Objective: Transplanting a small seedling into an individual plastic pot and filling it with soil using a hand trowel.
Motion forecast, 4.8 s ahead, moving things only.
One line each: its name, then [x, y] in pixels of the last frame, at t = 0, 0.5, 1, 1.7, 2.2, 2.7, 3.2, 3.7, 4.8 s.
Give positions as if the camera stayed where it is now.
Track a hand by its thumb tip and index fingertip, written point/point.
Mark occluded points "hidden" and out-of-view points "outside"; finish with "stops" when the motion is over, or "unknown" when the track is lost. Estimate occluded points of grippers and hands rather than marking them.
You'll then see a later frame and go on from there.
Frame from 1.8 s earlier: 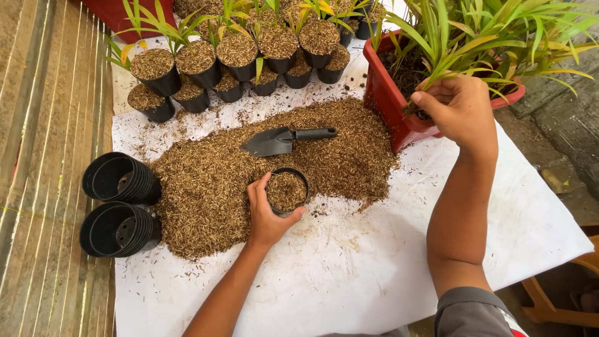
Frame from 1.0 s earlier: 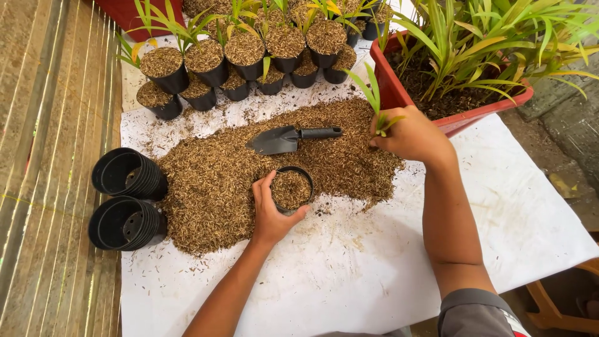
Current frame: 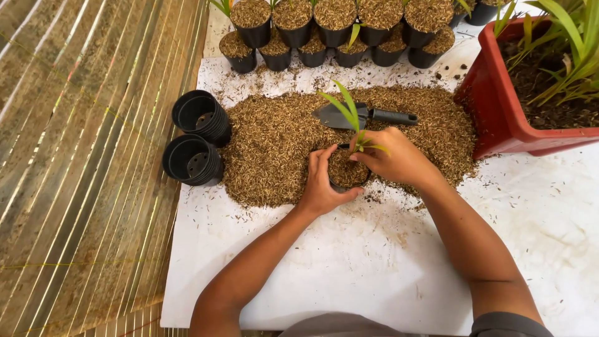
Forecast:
small green seedling: [356, 129] [336, 156] [337, 146] [334, 149] stops
left hand: [363, 194]/[337, 148] [357, 191]/[331, 145] [346, 160]/[342, 150] [339, 154]/[340, 150] stops
right hand: [355, 156]/[349, 150] [344, 164]/[340, 165] [348, 167]/[347, 163] [361, 163]/[354, 163] [357, 169]/[354, 167] [355, 177]/[346, 174] [348, 172]/[346, 172] [349, 170]/[345, 168] [350, 169]/[351, 165]

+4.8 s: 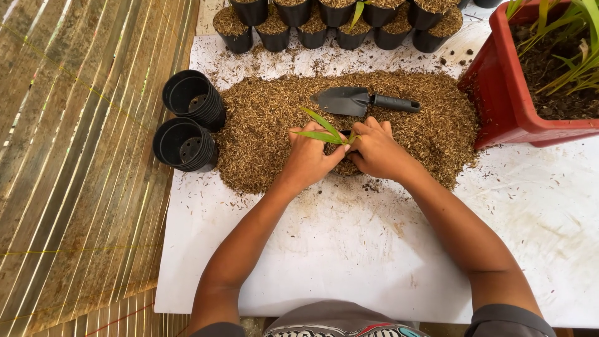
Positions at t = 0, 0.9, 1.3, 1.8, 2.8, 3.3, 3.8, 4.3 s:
left hand: [343, 147]/[342, 142] [345, 149]/[344, 144] [344, 148]/[344, 143] [344, 149]/[342, 143] [328, 155]/[330, 149] [333, 159]/[336, 153] [346, 151]/[343, 144] [344, 150]/[340, 146]
right hand: [352, 159]/[354, 155] [352, 156]/[360, 157] [361, 149]/[360, 156] [351, 158]/[354, 156] [352, 161]/[360, 160] [347, 161]/[364, 162] [349, 162]/[360, 157] [360, 167]/[355, 169]

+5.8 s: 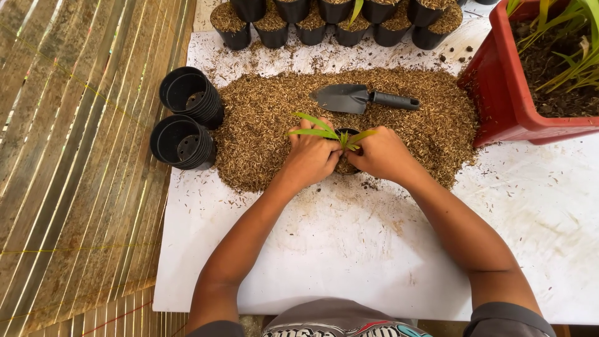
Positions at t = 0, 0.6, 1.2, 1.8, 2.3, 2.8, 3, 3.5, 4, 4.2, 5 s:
left hand: [335, 154]/[336, 156] [336, 156]/[335, 154] [337, 156]/[334, 154] [339, 154]/[334, 152] [338, 155]/[333, 152] [329, 155]/[328, 153] [333, 154]/[332, 149] [337, 152]/[334, 141] [351, 152]/[348, 146] [347, 151]/[348, 152] [341, 149]/[344, 152]
right hand: [344, 158]/[356, 158] [350, 156]/[355, 156] [349, 152]/[348, 144] [348, 154]/[349, 138] [345, 154]/[350, 149] [346, 156]/[350, 148] [349, 155]/[349, 145] [350, 155]/[347, 142] [346, 160]/[352, 145] [348, 160]/[350, 145] [366, 161]/[354, 158]

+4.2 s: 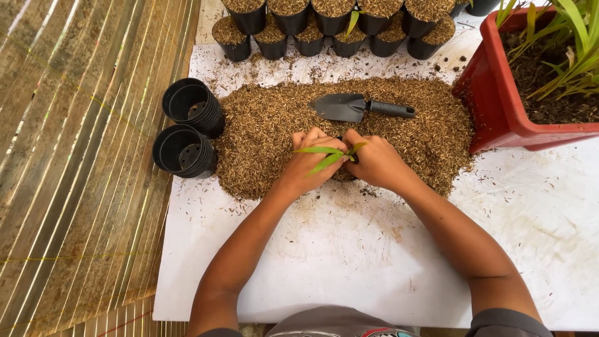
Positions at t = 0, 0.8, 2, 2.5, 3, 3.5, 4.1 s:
black hand trowel: [359, 108] [359, 108] [359, 108] [359, 108] [359, 108] [360, 106] [393, 115]
right hand: [346, 167]/[347, 152] [363, 168]/[352, 164] [354, 153]/[345, 142] [346, 162]/[345, 160] [345, 164]/[342, 161] [380, 115]/[378, 97] [410, 129]/[412, 124]

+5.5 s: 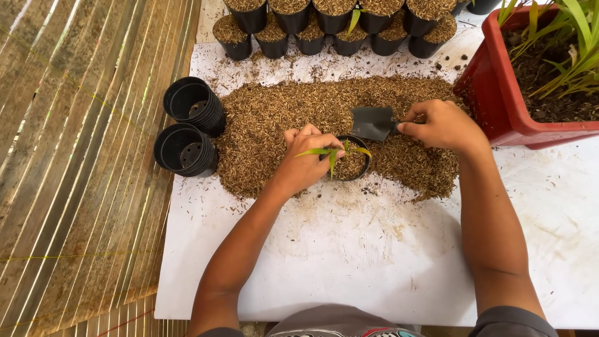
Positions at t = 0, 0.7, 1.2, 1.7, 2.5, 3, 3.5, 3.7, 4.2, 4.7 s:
black hand trowel: [387, 124] [400, 71] [372, 104] [369, 109] [385, 112] [371, 107] [380, 115] [390, 116] [396, 118] [386, 108]
right hand: [406, 129]/[408, 131] [402, 108]/[396, 98] [353, 133]/[353, 114] [351, 140]/[349, 120] [362, 137]/[362, 117] [348, 132]/[347, 111] [356, 140]/[355, 122] [360, 141]/[362, 124] [365, 139]/[367, 122] [357, 131]/[358, 114]

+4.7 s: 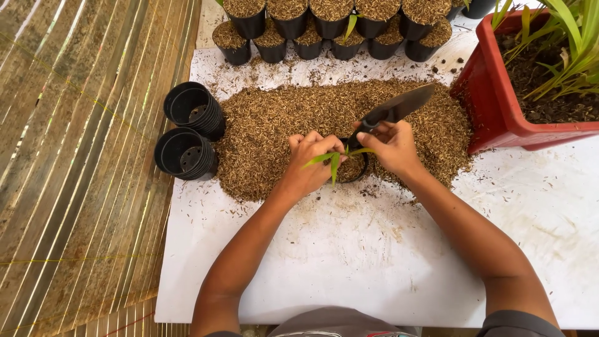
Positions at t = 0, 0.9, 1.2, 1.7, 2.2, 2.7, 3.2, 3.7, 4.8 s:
small green seedling: [336, 156] [333, 152] [334, 149] [337, 140] [342, 136] [348, 136] [351, 132] [351, 133] [344, 140]
black hand trowel: [383, 112] [401, 137] [397, 140] [390, 140] [382, 136] [378, 135] [403, 149] [401, 123] [378, 112]
left hand: [342, 158]/[341, 158] [353, 187]/[334, 140] [358, 195]/[336, 138] [346, 191]/[337, 144] [347, 193]/[339, 147] [339, 189]/[340, 146] [347, 150]/[346, 144] [341, 150]/[342, 149] [350, 187]/[334, 147]
right hand: [354, 135]/[355, 118] [420, 144]/[412, 139] [409, 145]/[402, 138] [404, 147]/[397, 137] [398, 142]/[391, 132] [392, 145]/[384, 134] [416, 158]/[409, 149] [415, 145]/[417, 130] [352, 130]/[354, 117]

